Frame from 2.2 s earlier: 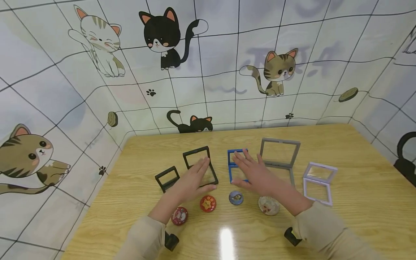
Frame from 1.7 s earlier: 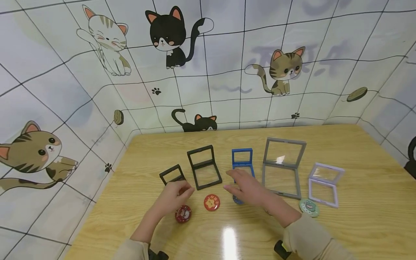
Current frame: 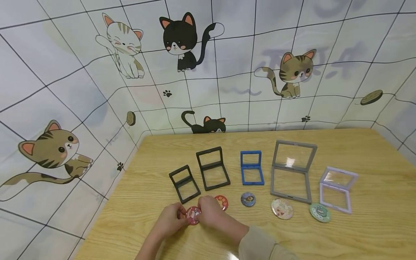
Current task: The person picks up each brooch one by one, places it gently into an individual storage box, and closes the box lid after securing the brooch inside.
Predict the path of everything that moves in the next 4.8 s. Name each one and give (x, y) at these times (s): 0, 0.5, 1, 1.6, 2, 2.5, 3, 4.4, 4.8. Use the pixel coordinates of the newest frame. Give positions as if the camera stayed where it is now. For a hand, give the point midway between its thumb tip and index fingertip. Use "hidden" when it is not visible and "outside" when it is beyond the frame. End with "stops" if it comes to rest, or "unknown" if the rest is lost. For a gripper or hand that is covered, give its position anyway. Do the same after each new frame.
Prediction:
dark red brooch with white cartoon: (194, 215) (193, 215) (193, 215) (190, 202) (189, 197) (188, 191) stops
left hand: (191, 219) (190, 219) (190, 218) (187, 206) (185, 200) (185, 194) stops
right hand: (200, 216) (200, 215) (200, 215) (197, 200) (195, 196) (195, 191) stops

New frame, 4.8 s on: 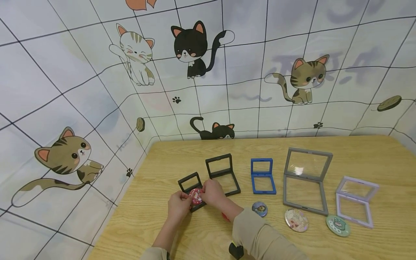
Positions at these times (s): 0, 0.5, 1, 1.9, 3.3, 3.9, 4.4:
left hand: (193, 199) (193, 198) (193, 199) (193, 199) (182, 182) (182, 183) (186, 188)
right hand: (205, 196) (206, 196) (205, 195) (204, 195) (212, 203) stops

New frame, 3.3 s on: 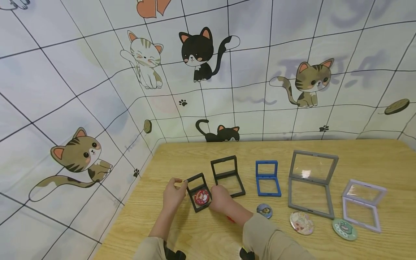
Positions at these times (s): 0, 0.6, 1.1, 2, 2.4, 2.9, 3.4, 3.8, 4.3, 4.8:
left hand: (187, 182) (187, 183) (191, 189) (194, 194) (196, 194) (196, 195) (198, 196) stops

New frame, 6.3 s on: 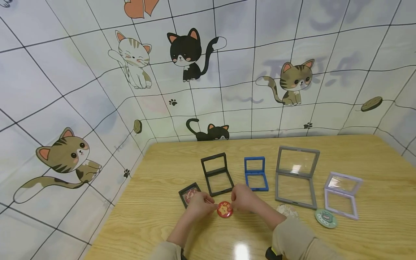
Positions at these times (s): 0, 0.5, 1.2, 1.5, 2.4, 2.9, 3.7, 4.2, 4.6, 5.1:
red brooch with yellow star: (225, 209) (224, 209) (224, 208) (223, 205) (221, 190) (220, 184) stops
left hand: (219, 206) (222, 212) (221, 211) (220, 207) (218, 189) (218, 183) stops
right hand: (235, 206) (232, 211) (231, 207) (231, 205) (229, 190) (228, 185) stops

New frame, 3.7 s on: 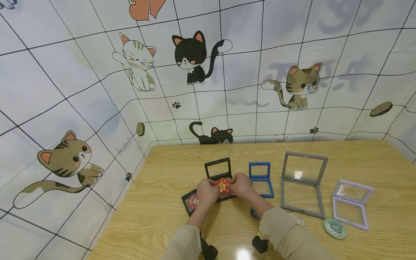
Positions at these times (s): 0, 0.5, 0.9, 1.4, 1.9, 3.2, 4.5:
left hand: (221, 186) (221, 187) (221, 187) (221, 187) (221, 188) (222, 190) (213, 165)
right hand: (231, 187) (231, 187) (231, 187) (231, 188) (231, 188) (230, 188) (237, 194)

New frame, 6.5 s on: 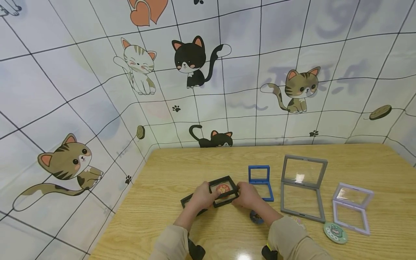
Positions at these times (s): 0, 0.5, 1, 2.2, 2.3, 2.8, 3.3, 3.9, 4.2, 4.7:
left hand: (218, 189) (217, 191) (223, 200) (223, 200) (223, 200) (228, 195) (243, 208) (254, 216) (254, 216) (254, 213)
right hand: (236, 198) (236, 197) (237, 197) (237, 198) (237, 199) (245, 198) (261, 205) (267, 220) (266, 219) (262, 213)

